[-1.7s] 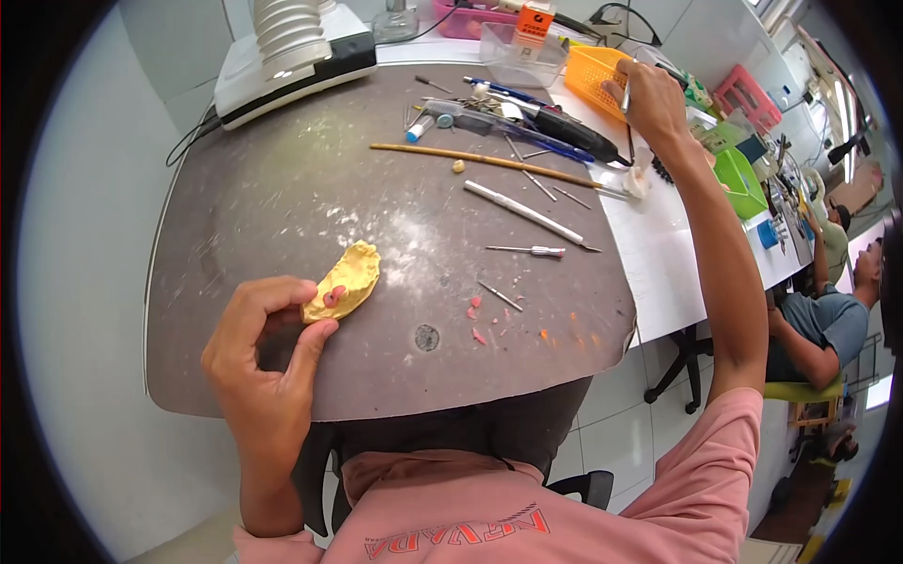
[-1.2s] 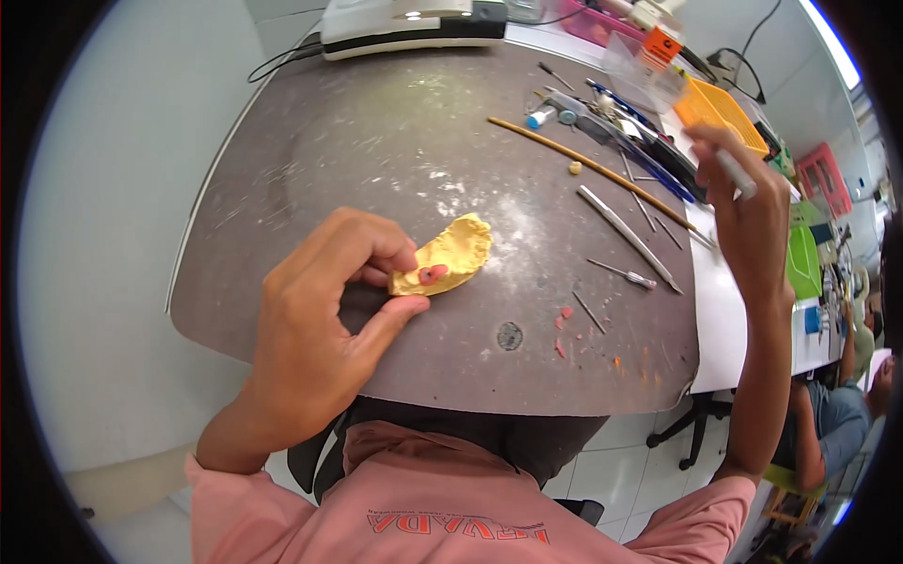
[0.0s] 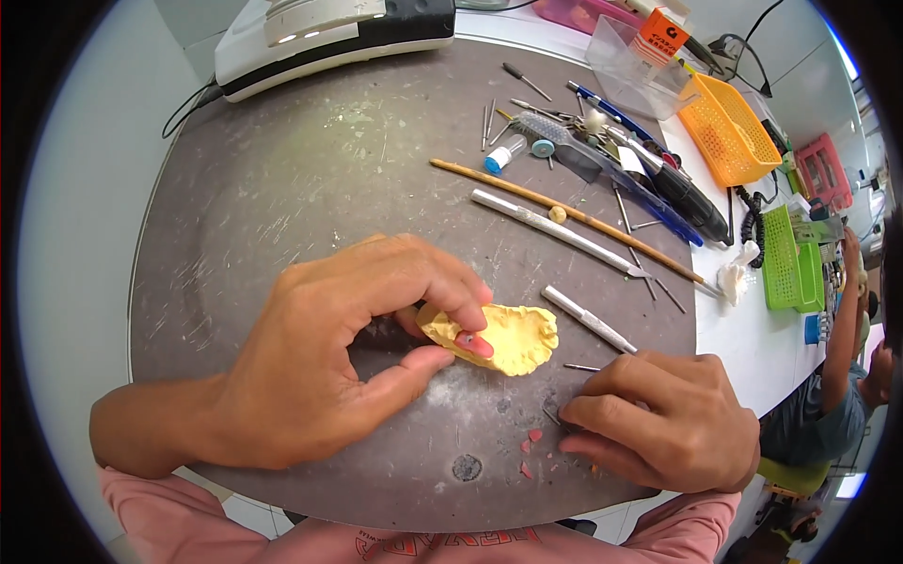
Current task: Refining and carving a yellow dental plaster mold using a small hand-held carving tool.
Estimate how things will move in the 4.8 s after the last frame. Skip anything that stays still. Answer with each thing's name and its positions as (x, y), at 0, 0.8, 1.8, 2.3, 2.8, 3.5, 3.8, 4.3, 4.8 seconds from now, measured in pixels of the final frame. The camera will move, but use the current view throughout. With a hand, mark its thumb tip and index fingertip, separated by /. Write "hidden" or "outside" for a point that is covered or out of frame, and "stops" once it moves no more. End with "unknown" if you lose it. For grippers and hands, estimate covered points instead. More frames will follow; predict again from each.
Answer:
small silver screwdriver with red cap: (587, 368) (587, 368) (587, 368) (620, 374) (635, 358) (592, 355) (576, 353) (572, 352) (562, 347)
thin metal dental bur: (555, 417) (593, 394) (565, 413) (551, 421) stops
left hand: (433, 353)/(467, 325) (440, 355)/(465, 330) (447, 362)/(469, 336) (444, 360)/(470, 332) (438, 361)/(467, 327) (459, 367)/(482, 298) (469, 357)/(497, 285) stops
right hand: (580, 440)/(593, 418) (600, 420)/(586, 411) (593, 397)/(595, 374) (620, 393)/(634, 368) (641, 371)/(645, 354) (642, 370)/(616, 338) (632, 377)/(599, 336) (625, 383)/(593, 338) (619, 374)/(579, 336)

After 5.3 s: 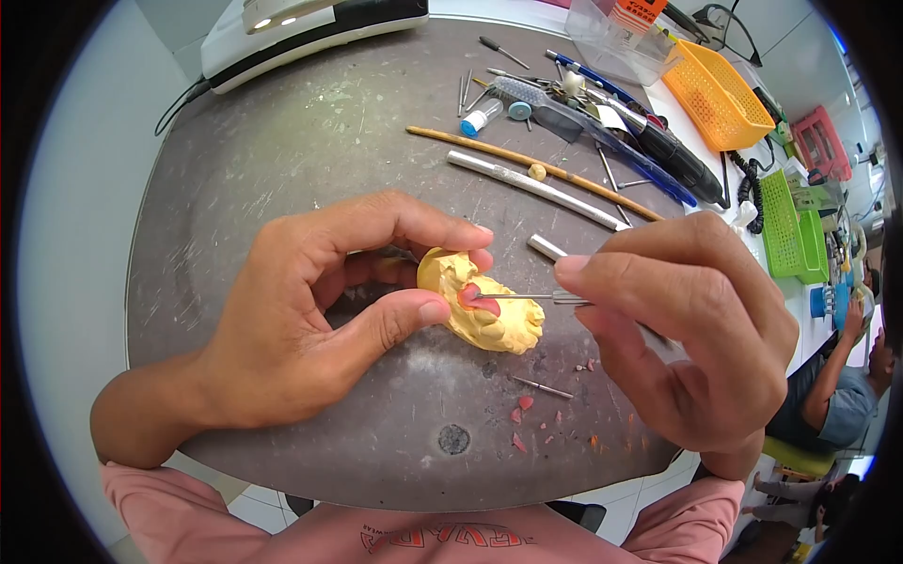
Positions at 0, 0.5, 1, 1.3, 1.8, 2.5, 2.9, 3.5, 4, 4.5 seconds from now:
small silver screwdriver with red cap: (556, 298) (557, 290) (582, 290) (562, 310) (696, 265) (624, 366) (622, 335) (617, 292) (566, 336) (553, 341)
left hand: (450, 318)/(477, 241) (444, 317)/(469, 243) (430, 324)/(462, 245) (433, 327)/(440, 308) (442, 335)/(437, 325) (486, 392)/(452, 359) (485, 394)/(448, 364) (452, 353)/(443, 333) (447, 347)/(443, 329) (443, 340)/(441, 325)
right hand: (591, 297)/(583, 261) (585, 299)/(584, 255) (606, 298)/(614, 249) (590, 320)/(592, 278) (695, 273)/(660, 248) (513, 390)/(503, 355) (588, 290)/(586, 314) (608, 315)/(623, 270) (567, 354)/(585, 320) (577, 360)/(575, 345)

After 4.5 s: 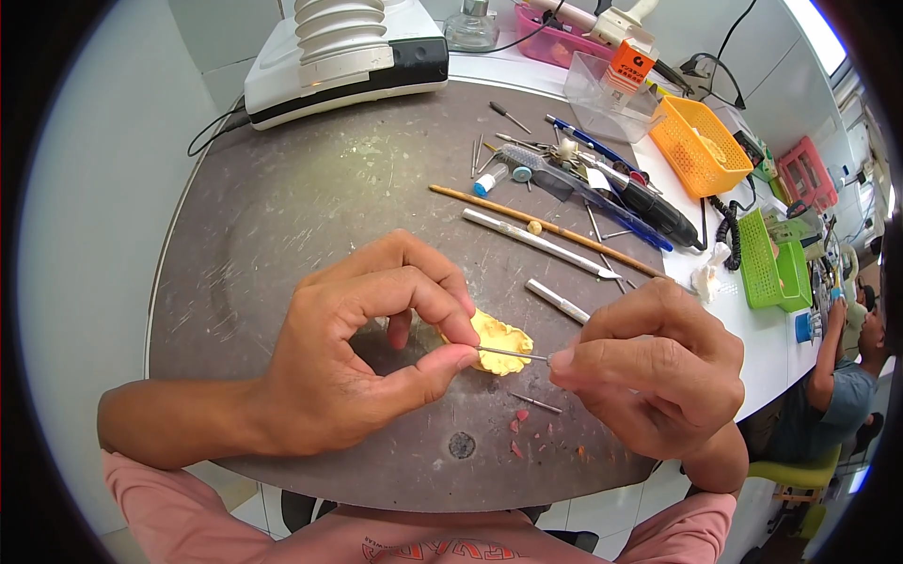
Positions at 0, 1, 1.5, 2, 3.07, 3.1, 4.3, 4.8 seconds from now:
small silver screwdriver with red cap: (545, 358) (540, 354) (557, 321) (565, 325) (541, 343) (541, 343) (528, 319) (520, 312)
left hand: (457, 359)/(457, 345) (456, 365)/(455, 350) (462, 372)/(453, 332) (448, 370)/(469, 299) (445, 368)/(470, 304) (445, 367)/(470, 304) stops
right hand: (564, 375)/(561, 358) (543, 372)/(558, 339) (585, 332)/(591, 288) (596, 344)/(608, 310) (570, 360)/(577, 330) (569, 360)/(575, 329) (545, 328)/(558, 302) (532, 335)/(548, 278)

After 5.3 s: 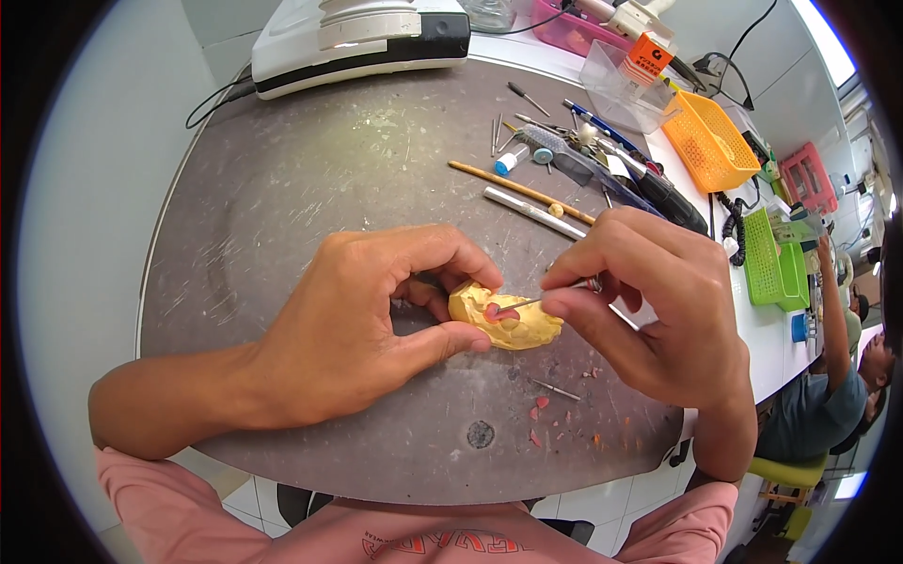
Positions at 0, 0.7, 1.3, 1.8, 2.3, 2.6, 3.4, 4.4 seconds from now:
yellow dental plaster mold: (505, 317) (507, 316) (504, 317) (506, 316) (505, 319) (500, 322) (516, 374) (516, 377)
silver craft knife with pointed blade: (618, 313) (618, 313) (618, 313) (618, 313) (618, 313) (618, 313) (669, 462) (539, 474)
small silver screwdriver with red cap: (546, 298) (540, 299) (551, 294) (549, 294) (596, 260) (603, 246) (601, 288) (601, 288)
left hand: (479, 348)/(488, 288) (481, 344)/(486, 287) (482, 346)/(491, 287) (481, 345)/(490, 285) (479, 348)/(489, 291) (464, 353)/(478, 298) (484, 406)/(489, 353) (476, 407)/(484, 365)
right hand: (542, 313)/(575, 280) (548, 314)/(568, 274) (550, 304)/(565, 280) (543, 303)/(560, 275) (595, 262)/(609, 246) (608, 247)/(616, 237) (652, 447)/(687, 436) (511, 467)/(537, 464)

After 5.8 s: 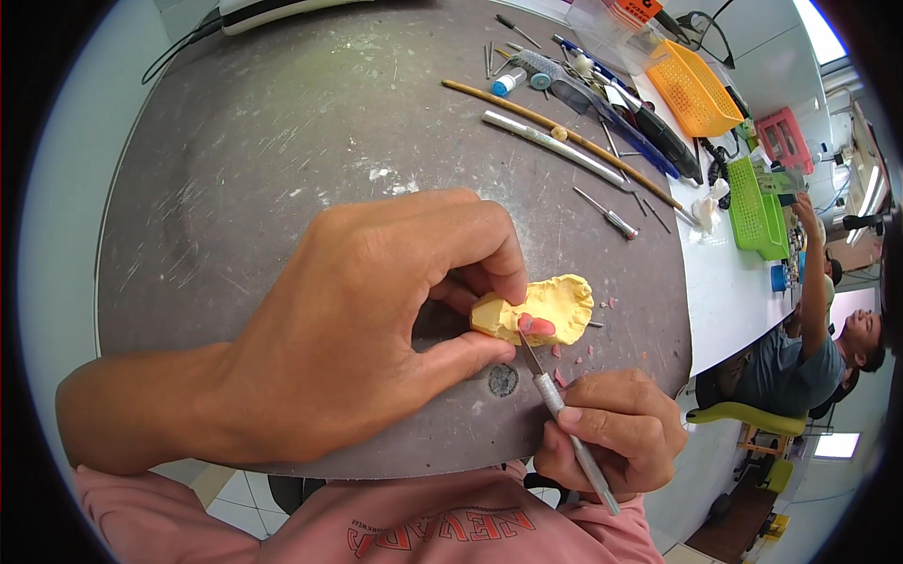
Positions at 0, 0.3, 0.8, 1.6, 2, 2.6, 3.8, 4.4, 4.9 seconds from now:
yellow dental plaster mold: hidden (534, 310) (533, 301) (531, 298) (533, 301) hidden (496, 292) (494, 328) (495, 338)
silver craft knife with pointed blade: (566, 420) (562, 422) (611, 437) (603, 435) (577, 407) (580, 407) (621, 476) (578, 457) (552, 450)
right hand: (524, 423)/(560, 411) (525, 420)/(557, 408) (571, 429)/(604, 421) (555, 442)/(611, 433) (538, 405)/(580, 399) (545, 405)/(579, 397) (586, 467)/(609, 468) (533, 421)/(569, 418) (515, 428)/(552, 430)

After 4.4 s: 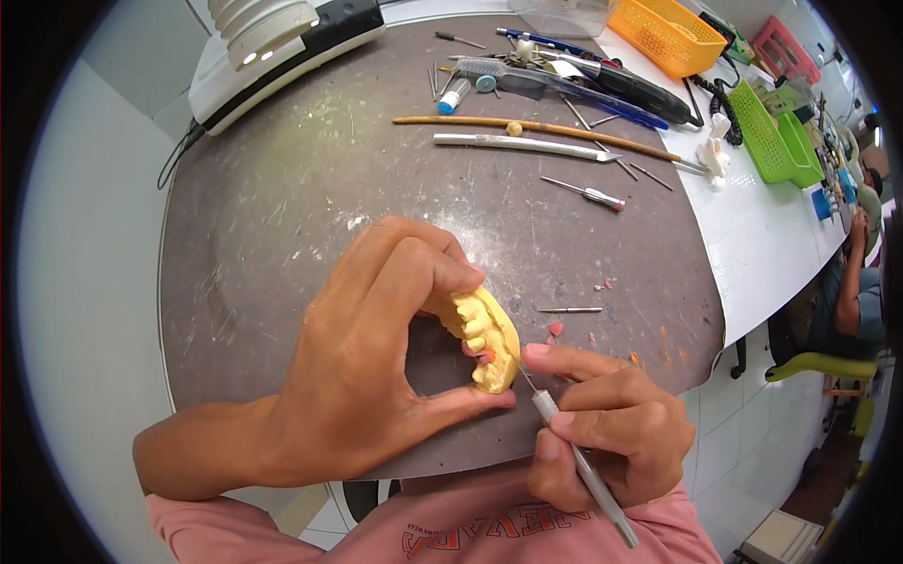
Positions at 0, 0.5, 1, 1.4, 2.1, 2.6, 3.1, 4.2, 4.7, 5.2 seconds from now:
yellow dental plaster mold: (480, 334) (483, 343) (483, 342) (483, 342) (461, 327) (478, 306) (464, 335) (459, 446) (467, 454) (471, 453)
silver craft knife with pointed blade: (576, 451) (556, 445) (554, 444) (556, 446) (607, 465) (663, 487) (625, 449) (569, 490) (553, 496) (552, 497)
left hand: (492, 386)/(477, 280) (494, 382)/(469, 288) (493, 380)/(469, 289) (496, 384)/(466, 292) (472, 386)/(471, 239) (477, 360)/(486, 225) (489, 391)/(483, 244) (508, 498)/(428, 441) (511, 505)/(443, 452) (510, 502)/(444, 456)
right hand: (532, 417)/(558, 412) (522, 425)/(552, 424) (516, 424)/(550, 423) (515, 428)/(551, 427) (564, 471)/(603, 460) (641, 496)/(676, 456) (561, 416)/(581, 403) (515, 475)/(542, 461) (501, 476)/(530, 469) (499, 484)/(529, 472)

